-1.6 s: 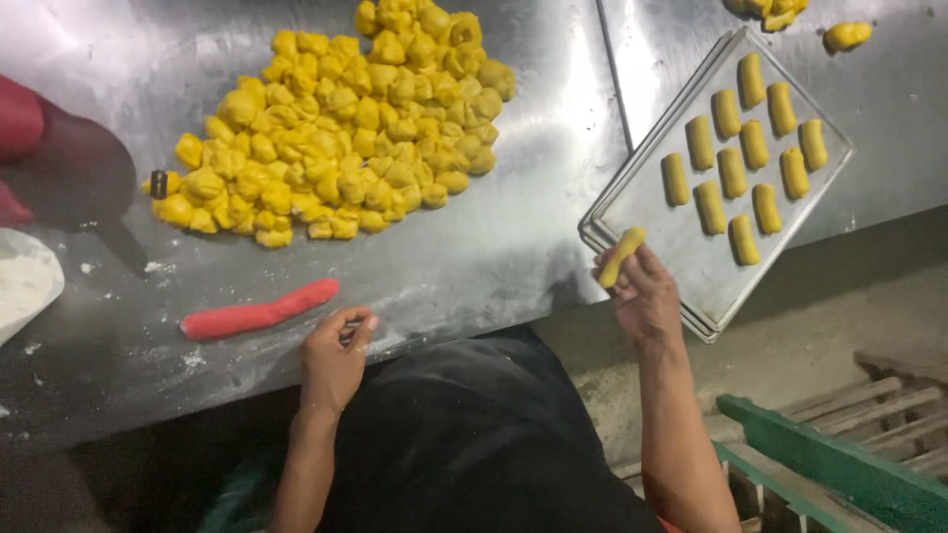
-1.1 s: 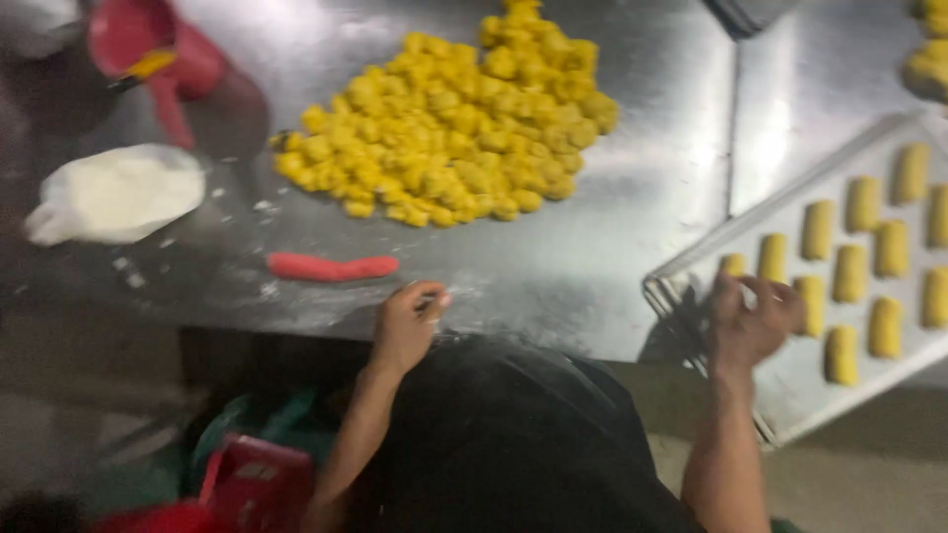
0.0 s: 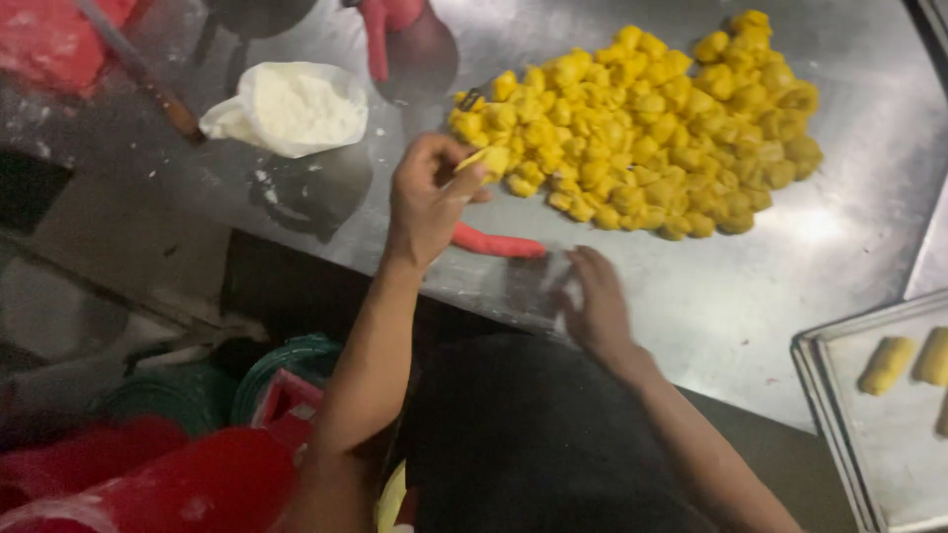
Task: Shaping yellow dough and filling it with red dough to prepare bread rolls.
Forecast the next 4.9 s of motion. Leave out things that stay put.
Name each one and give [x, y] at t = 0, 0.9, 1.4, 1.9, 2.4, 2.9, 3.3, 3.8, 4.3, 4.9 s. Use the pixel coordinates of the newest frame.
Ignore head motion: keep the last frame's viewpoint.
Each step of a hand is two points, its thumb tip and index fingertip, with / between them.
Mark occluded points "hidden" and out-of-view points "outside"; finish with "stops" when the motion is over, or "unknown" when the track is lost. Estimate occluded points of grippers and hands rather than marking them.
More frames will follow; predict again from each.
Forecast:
yellow dough piece: [490, 160] [426, 158] [426, 158] [426, 158] [426, 158] [448, 209] [439, 282] [546, 260] [678, 323] [679, 308]
red dough rope: [493, 244] [437, 227] [471, 296] [532, 242] [543, 295] [540, 241] [531, 254] [546, 252] stops
small red dough piece: hidden hidden hidden hidden hidden hidden hidden [671, 295] [684, 320] [682, 308]
left hand: [480, 171]/[467, 161] [453, 197]/[430, 160] [452, 301]/[457, 284] [541, 242]/[538, 183] [484, 277]/[488, 257] [455, 212]/[441, 199] [431, 281]/[431, 269] [543, 266]/[549, 256] [682, 324]/[691, 308] [672, 308]/[675, 296]
right hand: [557, 296]/[571, 254] [447, 232]/[465, 184] [515, 328]/[500, 297] [554, 248]/[590, 207] [617, 313]/[610, 295] [622, 277]/[631, 262] [611, 285]/[610, 273] [672, 313]/[675, 289] [694, 328]/[694, 322] [689, 319]/[700, 313]

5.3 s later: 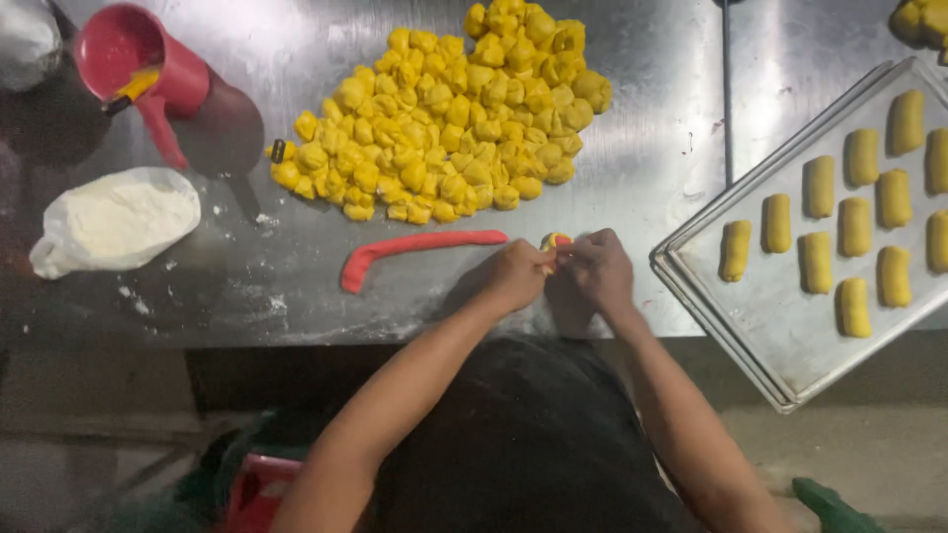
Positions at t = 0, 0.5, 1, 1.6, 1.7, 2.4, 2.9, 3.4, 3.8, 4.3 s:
yellow dough piece: [555, 249] [554, 269] [563, 250] [552, 273] [552, 273] [553, 274] [554, 274] [764, 314] [770, 281] [776, 283]
left hand: [551, 261]/[557, 256] [523, 270]/[525, 268] [556, 259]/[558, 241] [542, 274]/[543, 259] [537, 274]/[543, 255] [350, 319]/[345, 318] [385, 270]/[387, 269] [471, 256]/[470, 255] [455, 264]/[451, 263] [362, 154]/[362, 143]
right hand: [571, 253]/[569, 245] [541, 221]/[569, 176] [573, 255]/[576, 245] [568, 273]/[555, 257] [558, 271]/[550, 261] [514, 186]/[586, 151] [571, 286]/[575, 270] [775, 321]/[760, 303] [764, 296]/[783, 295] [745, 300]/[756, 288]

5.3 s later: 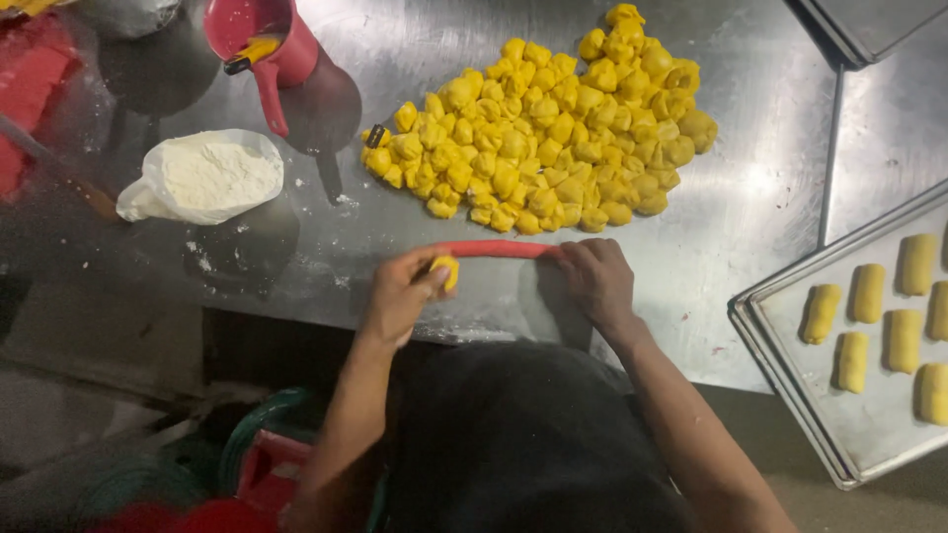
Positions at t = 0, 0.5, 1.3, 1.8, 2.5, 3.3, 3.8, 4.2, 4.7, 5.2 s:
yellow dough piece: [444, 272] [411, 300] [600, 285] [598, 287] [601, 282] [604, 277] [585, 292] [586, 289] [605, 287] hidden
red dough rope: [489, 247] [489, 245] [471, 240] stops
small red dough piece: hidden hidden [608, 282] [601, 289] [604, 282] [607, 273] [590, 292] hidden hidden hidden
left hand: [449, 269]/[451, 255] [408, 302]/[403, 289] [605, 285]/[612, 273] [595, 286]/[582, 280] [565, 296]/[569, 291] [564, 325]/[588, 295] [593, 284]/[599, 275] [584, 290]/[592, 273] [578, 295]/[589, 284] [547, 294]/[555, 278]
right hand: [564, 264]/[560, 252] [592, 268]/[587, 256] [612, 284]/[617, 278] [611, 300]/[615, 291] [588, 226]/[629, 187] [584, 338]/[596, 297] [615, 287]/[610, 275] [615, 292]/[613, 276] [601, 301]/[597, 285] [563, 313]/[568, 280]

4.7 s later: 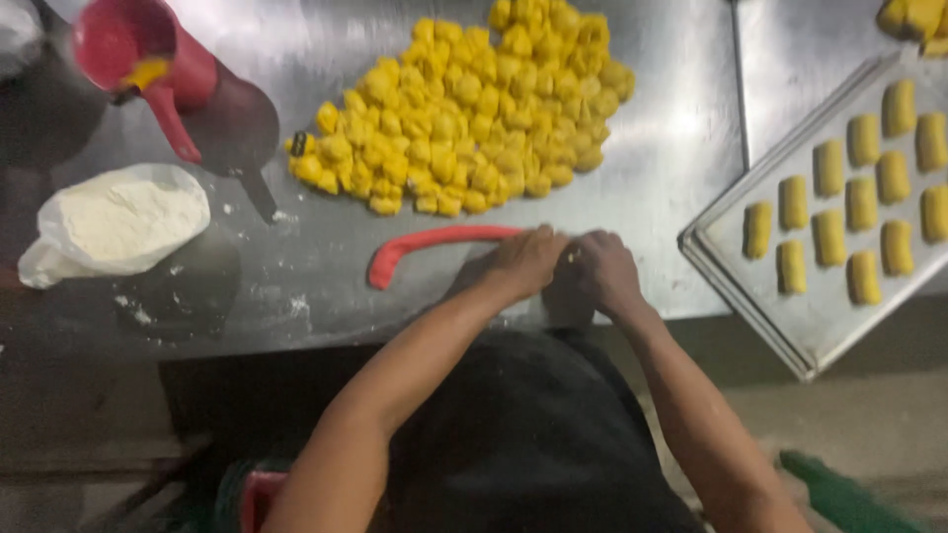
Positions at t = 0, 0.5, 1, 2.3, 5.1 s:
yellow dough piece: [572, 258] hidden hidden [763, 348] [796, 288]
small dark razor blade: [298, 144] [298, 144] [298, 144] [298, 144] [283, 160]
left hand: [548, 272]/[556, 259] [518, 277]/[522, 261] [338, 329]/[327, 324] [573, 279]/[566, 272] [273, 169]/[254, 167]
right hand: [571, 272]/[563, 258] [538, 292]/[536, 259] [535, 172]/[607, 149] [776, 348]/[770, 337] unknown

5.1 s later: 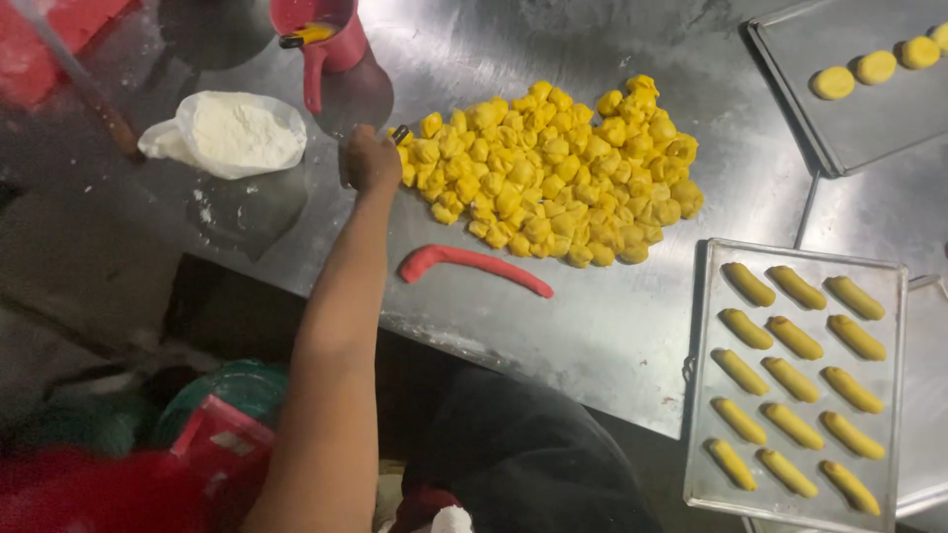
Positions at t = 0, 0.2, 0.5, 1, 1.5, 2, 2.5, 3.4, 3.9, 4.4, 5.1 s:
metal baking tray: hidden [787, 391] [786, 361] [835, 366] stops
small dark razor blade: [398, 135] [416, 151] [443, 176] [491, 220] [542, 267] [667, 166] [726, 285] [912, 297] [910, 291] outside outside
left hand: [389, 139]/[375, 131] [411, 128]/[388, 126] [408, 121]/[398, 110] [489, 190]/[490, 180] [477, 272]/[475, 263] [573, 180]/[581, 167] [604, 285]/[606, 252] [739, 289]/[743, 285] [735, 289]/[740, 285] [769, 286]/[778, 282] [773, 295]/[782, 292]

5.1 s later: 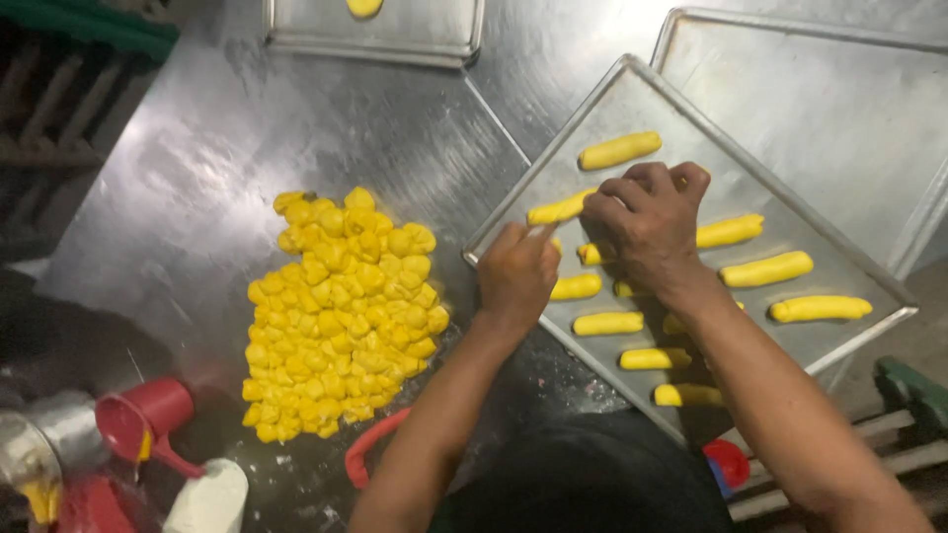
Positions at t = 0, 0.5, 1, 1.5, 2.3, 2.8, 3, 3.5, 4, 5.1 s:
small dark razor blade: [550, 230] [582, 177] [614, 167] [617, 172] [608, 202] [532, 278] [546, 267] [496, 311] [524, 296] [538, 357]
left hand: [550, 242]/[554, 228] [579, 198]/[582, 185] [607, 188]/[606, 182] [613, 188]/[614, 180] [602, 220]/[601, 210] [534, 291]/[537, 277] [546, 284]/[545, 278] [503, 324]/[503, 313] [518, 318]/[516, 313] [540, 361]/[539, 357]
right hand: [593, 212]/[594, 201] [624, 177]/[623, 157] [639, 171]/[643, 155] [647, 174]/[654, 158] [652, 189]/[658, 174] [572, 278]/[569, 262] [575, 279]/[568, 263] [564, 286]/[566, 273] [545, 313]/[535, 300] [569, 351]/[562, 341]

